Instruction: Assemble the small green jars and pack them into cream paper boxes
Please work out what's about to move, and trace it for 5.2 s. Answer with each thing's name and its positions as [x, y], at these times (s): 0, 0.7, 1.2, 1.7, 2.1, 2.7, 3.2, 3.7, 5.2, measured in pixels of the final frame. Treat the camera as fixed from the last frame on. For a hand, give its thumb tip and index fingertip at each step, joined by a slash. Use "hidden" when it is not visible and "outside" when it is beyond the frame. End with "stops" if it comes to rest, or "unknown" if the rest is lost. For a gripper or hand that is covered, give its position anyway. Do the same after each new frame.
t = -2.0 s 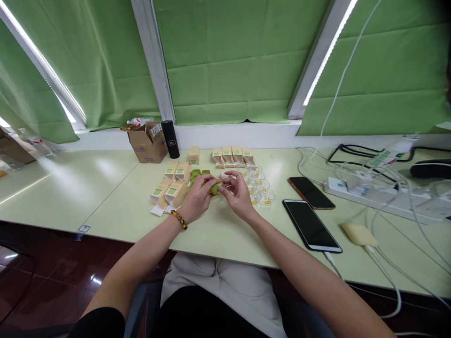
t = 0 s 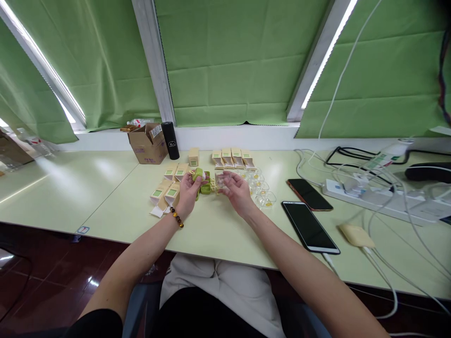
green square jar lid: [198, 175] [197, 174] [203, 175] [209, 178] [211, 180] [212, 181] [215, 181] [217, 181] [211, 185]
clear plastic jar body: [221, 182] [214, 187] [212, 188] [212, 188] [214, 188] [214, 189] [216, 188] [217, 188] [213, 191]
left hand: [202, 176]/[198, 173] [202, 178]/[196, 169] [205, 181]/[203, 168] [209, 183]/[207, 171] [210, 186]/[209, 174] [211, 187]/[210, 176] [213, 187]/[207, 173] [218, 188]/[213, 179] [215, 186]/[211, 178]
right hand: [223, 178]/[224, 174] [214, 193]/[215, 181] [217, 184]/[215, 179] [218, 185]/[217, 180] [218, 186]/[217, 181] [218, 186]/[217, 181] [220, 184]/[221, 177] [216, 185]/[220, 177] [212, 196]/[216, 177]

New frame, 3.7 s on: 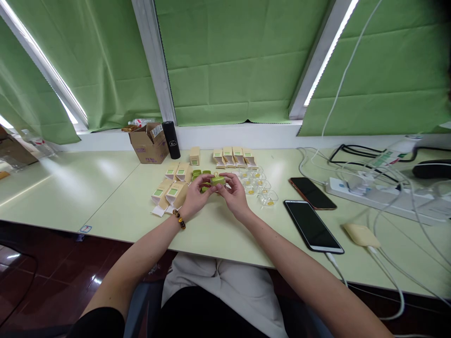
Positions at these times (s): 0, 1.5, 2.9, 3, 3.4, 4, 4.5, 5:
green square jar lid: [218, 180] [212, 184] [219, 202] stops
clear plastic jar body: [218, 187] [214, 190] [219, 208] stops
cream paper box with green label: [218, 156] [218, 156] [218, 156] [218, 156] [218, 155] [215, 149] [228, 161] [238, 160]
left hand: [219, 187]/[214, 178] [216, 185]/[212, 177] [213, 179]/[217, 173] [213, 173]/[217, 171] [219, 177]/[221, 177] [209, 160]/[215, 154] [208, 195]/[224, 189] [215, 185]/[212, 173]
right hand: [217, 184]/[221, 177] [214, 195]/[217, 176] [242, 179]/[246, 170] [242, 179]/[245, 170] [242, 178]/[245, 170] [240, 177]/[243, 169] [240, 165]/[237, 168] [234, 171]/[235, 165]

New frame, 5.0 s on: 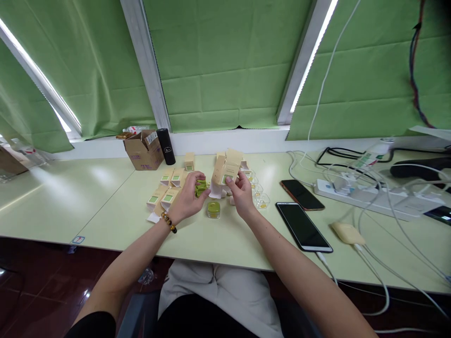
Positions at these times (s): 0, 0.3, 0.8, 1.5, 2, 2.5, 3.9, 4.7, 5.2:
cream paper box with green label: [229, 166] [223, 168] [210, 172] [216, 173] [217, 191] [214, 197] [214, 178] stops
left hand: [209, 190]/[206, 178] [218, 182]/[208, 173] [205, 177]/[201, 170] [213, 192]/[205, 173] [210, 197]/[208, 195] [215, 202]/[209, 187] [212, 188]/[213, 179] [212, 192]/[210, 175] [208, 189]/[206, 177]
right hand: [226, 177]/[228, 170] [221, 180]/[228, 167] [218, 185]/[213, 173] [220, 190]/[226, 175] [221, 197]/[223, 194] [218, 202]/[222, 189] [219, 187]/[218, 180] [221, 188]/[218, 177] [215, 194]/[215, 180]

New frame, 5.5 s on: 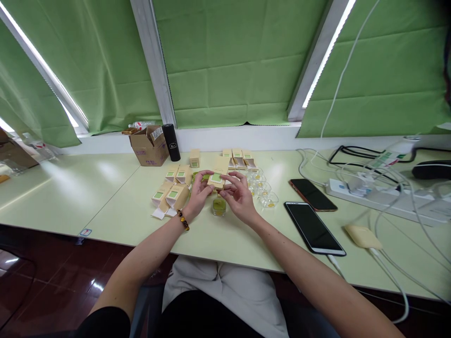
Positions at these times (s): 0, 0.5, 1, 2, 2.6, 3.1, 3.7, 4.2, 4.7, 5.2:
green square jar lid: [219, 204] [219, 204] [219, 204] [219, 204] [235, 183] [239, 179] [231, 182] [228, 182] [220, 194] [218, 200]
clear plastic jar body: [219, 210] [219, 210] [219, 210] [219, 210] [230, 187] [234, 184] [226, 186] [223, 187] [218, 199] hidden
cream paper box with green label: [218, 175] [219, 173] [220, 166] [204, 171] [214, 187] [220, 202] [219, 203] stops
left hand: [216, 185]/[212, 175] [218, 184]/[214, 178] [218, 185]/[215, 173] [207, 178]/[198, 169] [214, 201]/[211, 187] [219, 211]/[214, 189] [216, 193]/[218, 187] [206, 196]/[216, 182] stops
right hand: [221, 192]/[221, 177] [225, 187]/[222, 178] [223, 188]/[219, 176] [219, 209]/[219, 201] [236, 188]/[234, 180] [239, 184]/[238, 176] [232, 188]/[230, 179] [228, 188]/[224, 180] [224, 199]/[222, 193] [222, 195]/[218, 199]

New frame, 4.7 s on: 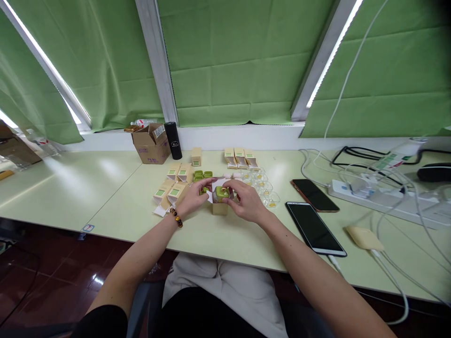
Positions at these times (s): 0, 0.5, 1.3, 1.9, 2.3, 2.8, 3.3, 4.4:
left hand: [206, 197]/[218, 180] [206, 197]/[217, 179] [208, 196]/[218, 179] [217, 194]/[213, 186] [216, 196]/[214, 185] [213, 197]/[215, 194] [215, 200]/[215, 200] [212, 196]/[215, 197]
right hand: [225, 198]/[223, 192] [223, 194]/[219, 198] [230, 185]/[226, 186] [224, 193]/[228, 181] [222, 194]/[225, 185] [228, 197]/[226, 197] [225, 200]/[226, 200] [228, 205]/[223, 198]

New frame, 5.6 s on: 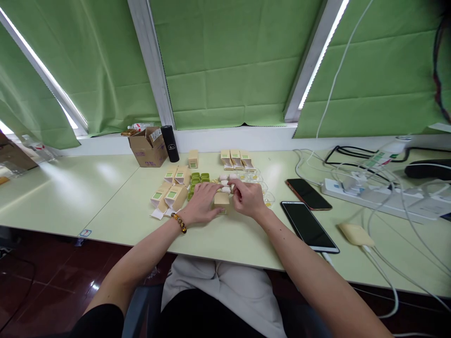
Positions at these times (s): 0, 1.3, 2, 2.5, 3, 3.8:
cream paper box with green label: [221, 201] [204, 154] stops
left hand: [225, 209]/[225, 188] [209, 166]/[211, 159] [214, 168]/[212, 158] [216, 166]/[210, 154] [201, 157]/[206, 160] [192, 202]/[193, 202]
right hand: [237, 195]/[228, 187] [230, 203]/[220, 195] [225, 209]/[214, 202] [222, 212]/[211, 205] [219, 217]/[212, 215] [213, 216]/[214, 218]

